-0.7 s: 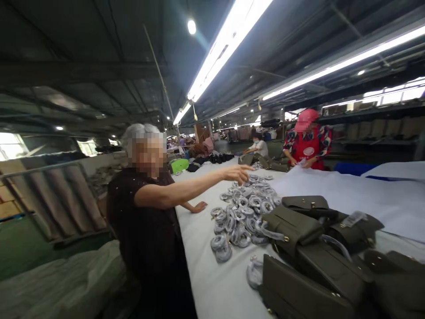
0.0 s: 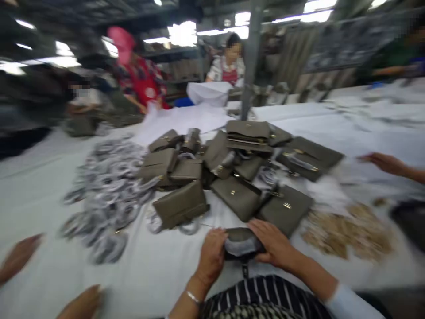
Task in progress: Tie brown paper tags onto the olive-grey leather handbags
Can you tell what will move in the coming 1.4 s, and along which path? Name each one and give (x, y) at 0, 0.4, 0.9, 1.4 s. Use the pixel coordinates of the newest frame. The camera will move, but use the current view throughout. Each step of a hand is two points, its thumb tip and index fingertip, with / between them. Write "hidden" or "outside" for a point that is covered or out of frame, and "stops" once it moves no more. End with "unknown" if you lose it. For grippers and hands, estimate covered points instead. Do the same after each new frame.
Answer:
olive-grey leather handbag: (240, 244) (252, 246) (250, 246) (248, 247)

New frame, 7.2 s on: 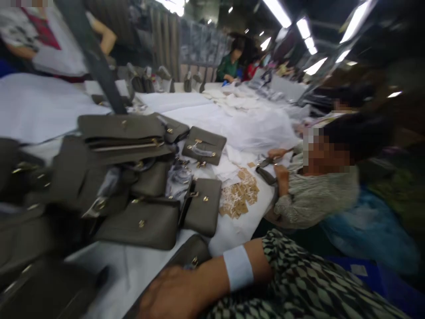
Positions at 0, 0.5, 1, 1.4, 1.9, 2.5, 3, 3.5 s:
olive-grey leather handbag: (183, 264) (160, 291) (161, 297) (171, 289) (164, 288) (166, 288) stops
brown paper tag with string: hidden hidden outside (153, 297) (141, 303) (151, 295) (150, 295) (153, 289)
right hand: outside (147, 315)/(138, 305) outside (171, 261)/(164, 265) (155, 306)/(144, 302) (166, 287)/(161, 293) (159, 289)/(155, 294) (168, 278)/(167, 283)

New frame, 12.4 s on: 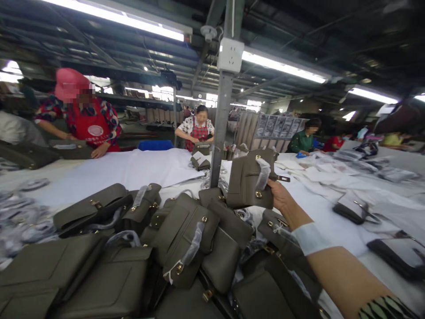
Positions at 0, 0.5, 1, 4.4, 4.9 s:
olive-grey leather handbag: (251, 180) (257, 206) hidden hidden hidden
right hand: (260, 177)/(256, 177) (273, 198)/(267, 197) unknown

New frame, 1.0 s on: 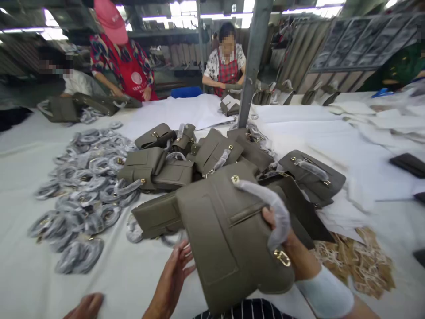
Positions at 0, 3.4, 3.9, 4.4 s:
brown paper tag with string: hidden (351, 277) (238, 257) (223, 258)

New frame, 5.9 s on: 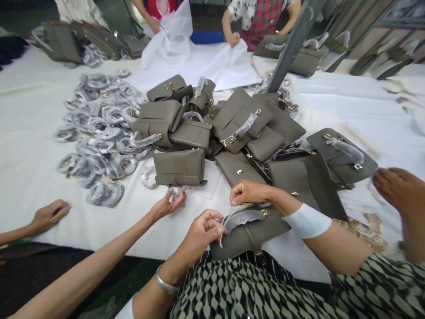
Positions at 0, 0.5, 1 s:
olive-grey leather handbag: (249, 230) (253, 233) (260, 234)
left hand: (225, 225)/(222, 218) (226, 247)/(234, 233) (237, 234)/(236, 225)
right hand: (233, 206)/(234, 205) (238, 217)/(237, 219) (241, 227)/(241, 229)

